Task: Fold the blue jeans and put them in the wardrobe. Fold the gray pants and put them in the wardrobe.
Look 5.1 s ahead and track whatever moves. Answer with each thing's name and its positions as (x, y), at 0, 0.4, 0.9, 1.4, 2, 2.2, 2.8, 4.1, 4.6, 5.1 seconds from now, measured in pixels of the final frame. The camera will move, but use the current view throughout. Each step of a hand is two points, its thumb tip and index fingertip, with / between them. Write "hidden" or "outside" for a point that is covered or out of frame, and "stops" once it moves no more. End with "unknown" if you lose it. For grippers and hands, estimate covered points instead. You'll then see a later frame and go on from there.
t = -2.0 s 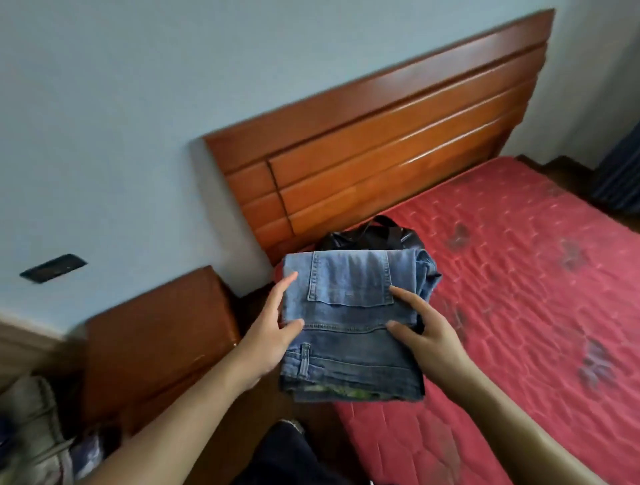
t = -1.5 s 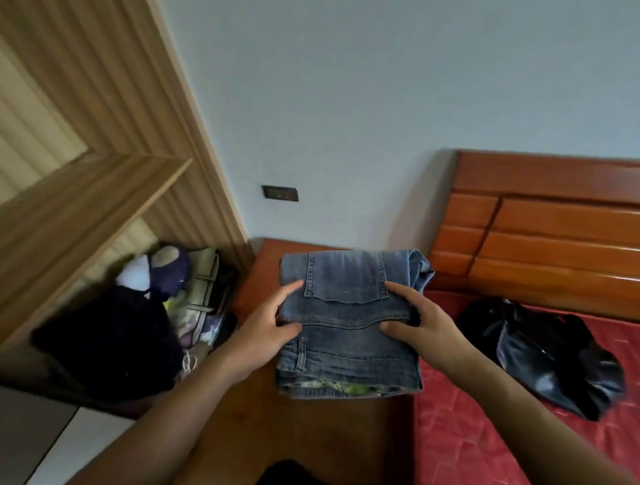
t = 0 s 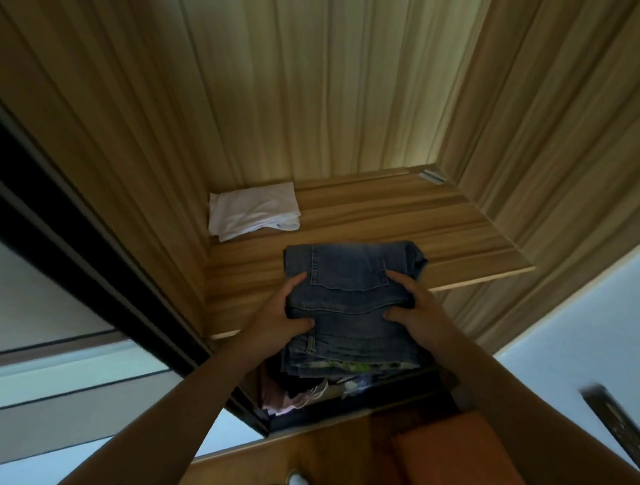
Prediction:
folded blue jeans: (350, 308) (353, 255) (345, 188) (334, 193) (334, 195) (335, 193) (335, 193) hidden hidden hidden
left hand: (314, 322)/(307, 275) (324, 266)/(316, 231) (319, 199)/(310, 177) (325, 191)/(313, 175) (325, 196)/(310, 186) (320, 216)/(304, 202) (259, 358)/(246, 350) unknown
right hand: (384, 307)/(385, 272) (382, 257)/(381, 229) (368, 184)/(365, 167) (335, 188)/(339, 177) (342, 193)/(344, 182) (341, 205)/(339, 195) (300, 319)/(299, 304) unknown

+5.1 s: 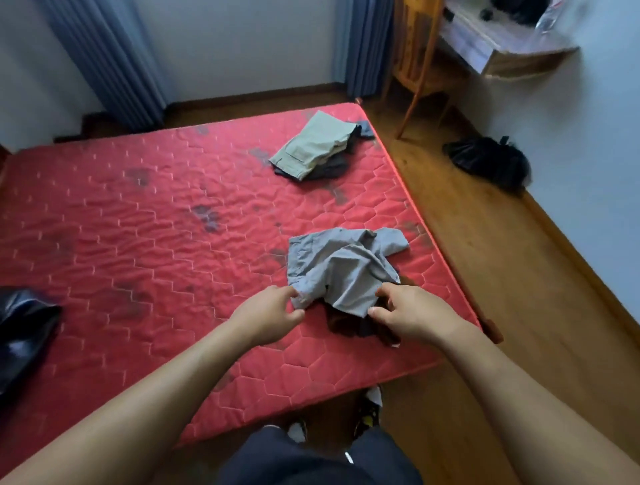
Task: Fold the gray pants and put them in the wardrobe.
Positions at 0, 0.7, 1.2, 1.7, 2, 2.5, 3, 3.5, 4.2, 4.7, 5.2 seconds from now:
gray pants: (340, 264) (342, 260) (342, 266) (294, 229) (284, 173) (257, 157) (225, 201) (199, 217) (201, 232) (207, 239) (211, 243)
left hand: (300, 310)/(296, 297) (298, 302)/(292, 291) (301, 290)/(303, 286) (287, 164)/(288, 185) (244, 171)/(229, 148) (60, 79)/(90, 60) outside outside outside/(9, 121) outside outside
right hand: (370, 308)/(378, 300) (335, 280)/(331, 256) (341, 289)/(341, 276) (315, 199)/(309, 195) (301, 70)/(289, 69) outside (309, 15)/(330, 16) (294, 56)/(283, 64) (323, 104)/(317, 101) (307, 112)/(306, 114) (318, 105)/(314, 112)

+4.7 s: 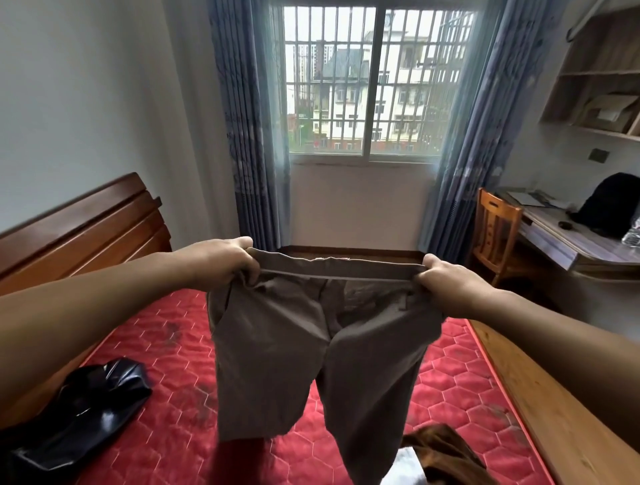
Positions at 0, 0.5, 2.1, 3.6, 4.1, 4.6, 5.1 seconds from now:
gray pants: (324, 365) (329, 370) (346, 321) (339, 341) (326, 355) (340, 346) (329, 345)
left hand: (236, 276)/(252, 287) (219, 278)/(240, 293) (232, 256)/(282, 266) (250, 229)/(299, 225) (311, 251)/(345, 228) (364, 267)/(369, 223) (310, 254)/(322, 222)
right hand: (425, 292)/(423, 293) (435, 291)/(432, 295) (441, 207)/(429, 198) (433, 216)/(386, 228) (381, 259)/(342, 245) (361, 245)/(367, 250) (360, 277)/(379, 271)

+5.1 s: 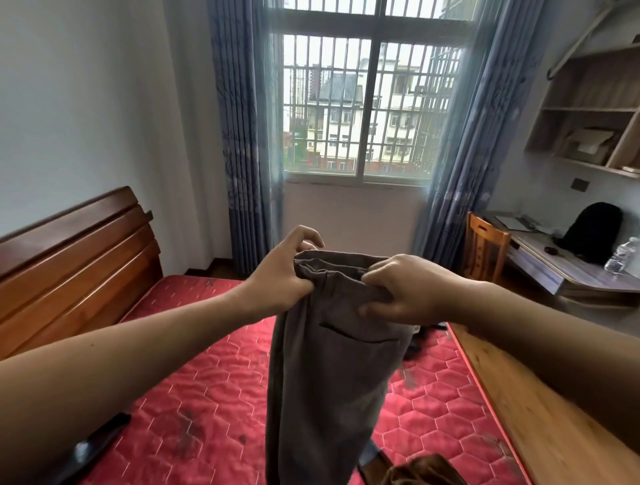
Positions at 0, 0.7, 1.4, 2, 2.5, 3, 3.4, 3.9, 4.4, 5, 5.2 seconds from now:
gray pants: (328, 380) (307, 377) (291, 383) (307, 382) (289, 380) (327, 385) (357, 357) (309, 339) (332, 348) (335, 302) (317, 305)
left hand: (310, 284)/(322, 252) (275, 265)/(303, 258) (283, 269)/(302, 281) (281, 267)/(307, 269) (284, 269)/(301, 281) (267, 281)/(271, 282) (278, 239)/(288, 232) (290, 190)/(307, 128) (325, 230)/(342, 219) (366, 147)/(372, 137) (361, 156)/(367, 142)
right hand: (361, 310)/(379, 303) (356, 320)/(382, 310) (381, 361)/(379, 352) (372, 258)/(382, 288) (381, 328)/(392, 325) (376, 261)/(382, 276) (429, 188)/(408, 205) (363, 248)/(360, 237) (355, 243)/(353, 238) (420, 267)/(394, 290) (406, 270)/(388, 291)

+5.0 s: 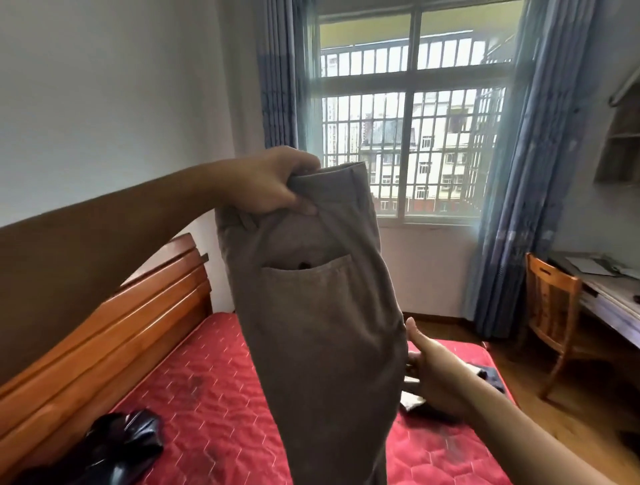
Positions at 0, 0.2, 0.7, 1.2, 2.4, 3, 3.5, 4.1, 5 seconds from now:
gray pants: (325, 350) (318, 351) (294, 366) (272, 369) (263, 393) (280, 477) (287, 464) (287, 464) outside
left hand: (314, 208)/(316, 200) (312, 215)/(314, 204) (224, 236)/(236, 216) (221, 247)/(233, 239) (101, 263)/(122, 234) (240, 351)/(241, 345) (268, 343)/(265, 332) outside outside
right hand: (399, 319)/(379, 342) (386, 322)/(366, 343) (357, 337)/(351, 326) (250, 283)/(254, 270) (165, 285)/(198, 264) (304, 366)/(299, 354) (314, 348)/(319, 339) outside outside

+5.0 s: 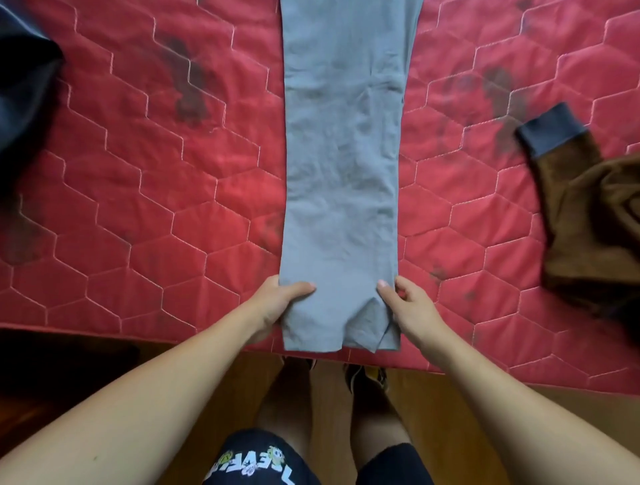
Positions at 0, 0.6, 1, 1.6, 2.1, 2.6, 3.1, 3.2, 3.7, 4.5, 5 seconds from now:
gray pants: (343, 125) (343, 134) (348, 65) (344, 78) (335, 111) (336, 110) (338, 77) (337, 70) (339, 84) (337, 133) (339, 108)
left hand: (315, 289)/(314, 284) (309, 311)/(294, 278) (266, 192)/(295, 189) (300, 189)/(305, 183) (297, 225)/(294, 216) (292, 207)/(293, 202) (283, 103)/(282, 84) (286, 57)/(281, 42) (293, 192)/(298, 191) (297, 147)/(303, 146) (292, 51)/(287, 52)
right hand: (377, 279)/(374, 297) (386, 317)/(396, 300) (425, 213)/(392, 198) (380, 182)/(374, 179) (377, 227)/(377, 224) (363, 206)/(366, 206) (371, 108)/(363, 94) (372, 53)/(365, 50) (361, 195)/(353, 193) (361, 148)/(353, 153) (366, 47)/(362, 65)

